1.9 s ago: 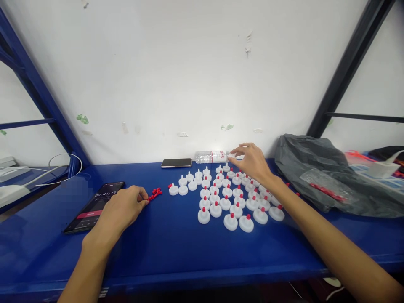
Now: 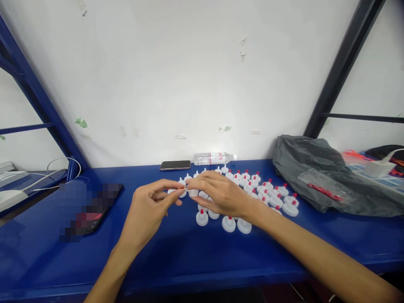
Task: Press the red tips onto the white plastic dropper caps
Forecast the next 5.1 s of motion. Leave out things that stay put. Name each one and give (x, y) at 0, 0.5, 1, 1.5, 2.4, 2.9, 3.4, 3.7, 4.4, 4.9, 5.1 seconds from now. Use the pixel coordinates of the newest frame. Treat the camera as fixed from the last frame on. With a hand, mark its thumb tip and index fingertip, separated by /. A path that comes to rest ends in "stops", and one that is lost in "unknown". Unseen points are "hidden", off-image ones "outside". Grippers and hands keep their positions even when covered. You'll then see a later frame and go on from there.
white plastic dropper cap: (193, 191) (191, 192) (190, 199) (190, 202) (235, 169) stops
white plastic dropper cap: (225, 170) (225, 170) (225, 170) (225, 170) (225, 170) (222, 169) (218, 153) (205, 151) (181, 189) (179, 190) (176, 196)
small red tip: (184, 189) (182, 194) hidden hidden hidden hidden hidden hidden (233, 166) stops
small red tip: hidden hidden hidden hidden hidden (148, 201) (144, 198) (154, 187) (175, 190) hidden hidden
left hand: (188, 189)/(185, 188) (184, 195)/(187, 193) (193, 205)/(202, 191) (199, 209)/(202, 192) (142, 196)/(147, 194) (147, 202)/(149, 201) (143, 198)/(145, 200) (154, 187)/(155, 186) (179, 189)/(178, 189) (180, 189)/(181, 174) (184, 198)/(196, 185)
right hand: (194, 195)/(186, 190) (195, 197)/(186, 194) (190, 205)/(183, 199) (190, 207)/(180, 205) (232, 163)/(233, 158) (223, 165)/(221, 170) (221, 156)/(219, 149) (214, 157)/(207, 151) (203, 194)/(177, 196) (196, 192)/(185, 200) (191, 198)/(186, 207)

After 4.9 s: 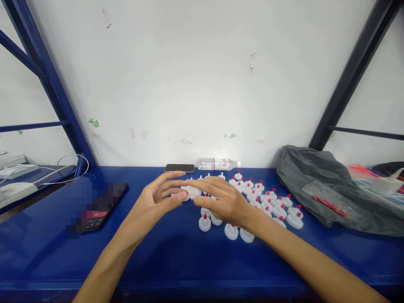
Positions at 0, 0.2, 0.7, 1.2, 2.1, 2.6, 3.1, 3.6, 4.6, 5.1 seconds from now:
white plastic dropper cap: (193, 193) (194, 198) (196, 200) hidden (225, 178) stops
white plastic dropper cap: (222, 177) (222, 177) (222, 177) (222, 177) (222, 177) (222, 173) (199, 182) (195, 194) (191, 197) (187, 202)
small red tip: hidden hidden hidden hidden (156, 200) (157, 201) (178, 189) (188, 195) (188, 196) (206, 182)
left hand: (188, 192)/(188, 178) (193, 201)/(204, 189) (198, 205)/(200, 190) (175, 185)/(147, 155) (153, 202)/(156, 198) (153, 200)/(155, 205) (179, 189)/(181, 190) (190, 195)/(191, 197) (194, 203)/(191, 193) (199, 207)/(200, 188)
right hand: (202, 196)/(191, 204) (198, 202)/(193, 210) (192, 209)/(189, 205) (213, 167)/(214, 168) unknown

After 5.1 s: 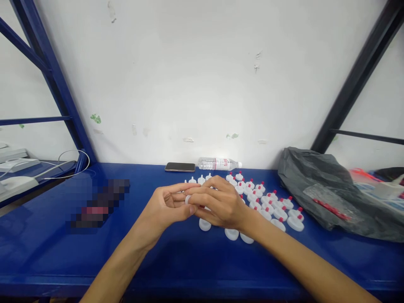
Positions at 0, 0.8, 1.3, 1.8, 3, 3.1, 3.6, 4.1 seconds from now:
white plastic dropper cap: (189, 200) (220, 177) hidden hidden hidden hidden hidden hidden
white plastic dropper cap: (209, 179) (209, 179) (209, 178) (216, 168) (196, 190) (196, 193) (196, 192) (194, 190)
small red tip: (207, 181) (220, 172) hidden hidden hidden hidden hidden hidden
small red tip: hidden hidden hidden (159, 198) (180, 196) (185, 193) (189, 191) hidden
left hand: (201, 206)/(202, 187) (149, 201)/(157, 196) (152, 200)/(160, 197) (153, 201)/(158, 198) (179, 196)/(183, 197) (183, 194)/(189, 194) (191, 194)/(191, 190) (193, 197)/(191, 185)
right hand: (190, 206)/(190, 206) (217, 173)/(218, 168) (208, 178)/(208, 174) (214, 167)/(214, 168) (190, 199)/(193, 184) (188, 202)/(190, 183) (189, 201)/(188, 186) (195, 194)/(193, 194)

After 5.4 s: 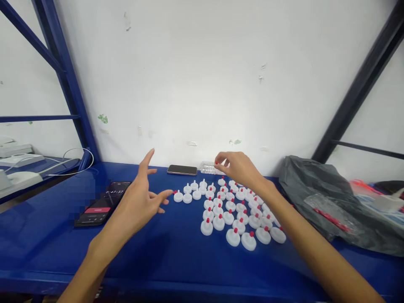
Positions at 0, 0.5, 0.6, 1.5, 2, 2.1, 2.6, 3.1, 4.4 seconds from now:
white plastic dropper cap: (219, 168) (215, 182) (215, 183) (214, 184) hidden hidden hidden hidden hidden
white plastic dropper cap: (211, 188) (211, 188) (211, 188) (216, 174) (199, 194) (199, 197) (198, 197) (195, 200) (216, 184)
small red tip: (217, 163) (214, 176) (215, 177) hidden hidden hidden hidden hidden hidden
small red tip: hidden hidden hidden (162, 201) (184, 197) (186, 197) (190, 197) hidden (216, 178)
left hand: (176, 187)/(151, 151) (155, 196)/(162, 192) (156, 198)/(163, 192) (159, 201)/(161, 206) (187, 199)/(185, 202) (190, 198)/(188, 201) (192, 197)/(195, 203) (199, 206)/(200, 188) (158, 211)/(161, 215)
right hand: (216, 165)/(216, 165) (212, 180)/(211, 175) (212, 180)/(212, 175) (214, 173)/(213, 174) (191, 206)/(195, 189) (189, 210)/(193, 192) (189, 208)/(194, 193) (191, 202)/(192, 197) (217, 182)/(214, 183)

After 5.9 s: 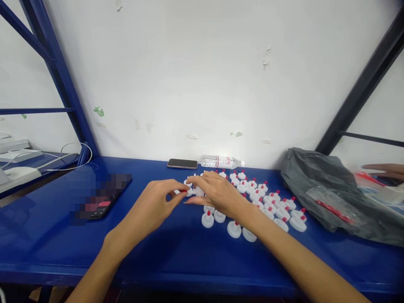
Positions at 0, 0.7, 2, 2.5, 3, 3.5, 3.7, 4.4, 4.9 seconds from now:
white plastic dropper cap: (198, 191) (197, 192) (188, 179) (205, 175) (205, 182) stops
white plastic dropper cap: (203, 177) (203, 177) (203, 177) (203, 177) (203, 177) (203, 177) (203, 175) (204, 172) (189, 190)
small red tip: (187, 191) (191, 191) (192, 184) (204, 169) (205, 177) hidden hidden hidden hidden
small red tip: hidden hidden hidden hidden hidden (157, 195) (157, 195) (157, 196) (174, 183)
left hand: (187, 193)/(191, 195) (191, 193)/(192, 198) (191, 185)/(191, 172) (151, 196)/(160, 183) (156, 197)/(163, 192) (154, 197)/(160, 193) (154, 197)/(160, 196) (152, 196)/(157, 202) (174, 184)/(176, 183)
right hand: (184, 203)/(187, 185) (184, 204)/(187, 185) (194, 182)/(188, 182) (204, 172)/(204, 174) (205, 179)/(204, 180) (201, 172)/(207, 183) (202, 172)/(205, 180) (202, 173)/(199, 170) (190, 196)/(183, 193)

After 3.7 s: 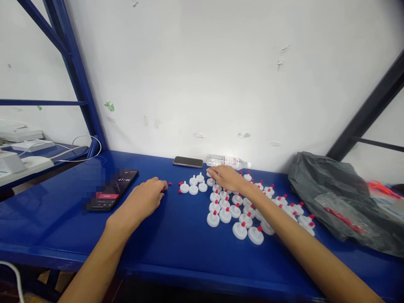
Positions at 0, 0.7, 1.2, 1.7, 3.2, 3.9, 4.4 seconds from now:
white plastic dropper cap: (209, 174) (211, 171) (197, 187) (196, 188) (226, 170) (250, 189) (249, 189)
small red tip: (163, 191) (164, 192) (182, 180) (189, 186) (227, 165) (248, 182) hidden
left hand: (160, 192)/(166, 192) (159, 192)/(163, 197) (182, 181)/(183, 180) (192, 187)/(192, 188) (188, 178)/(183, 172) (158, 191)/(159, 190) (164, 188)/(165, 191)
right hand: (208, 171)/(210, 179) (210, 172)/(206, 168) (198, 194)/(190, 191) (196, 196)/(196, 195) (222, 170)/(223, 168) (247, 188)/(247, 186) (238, 174)/(238, 177)

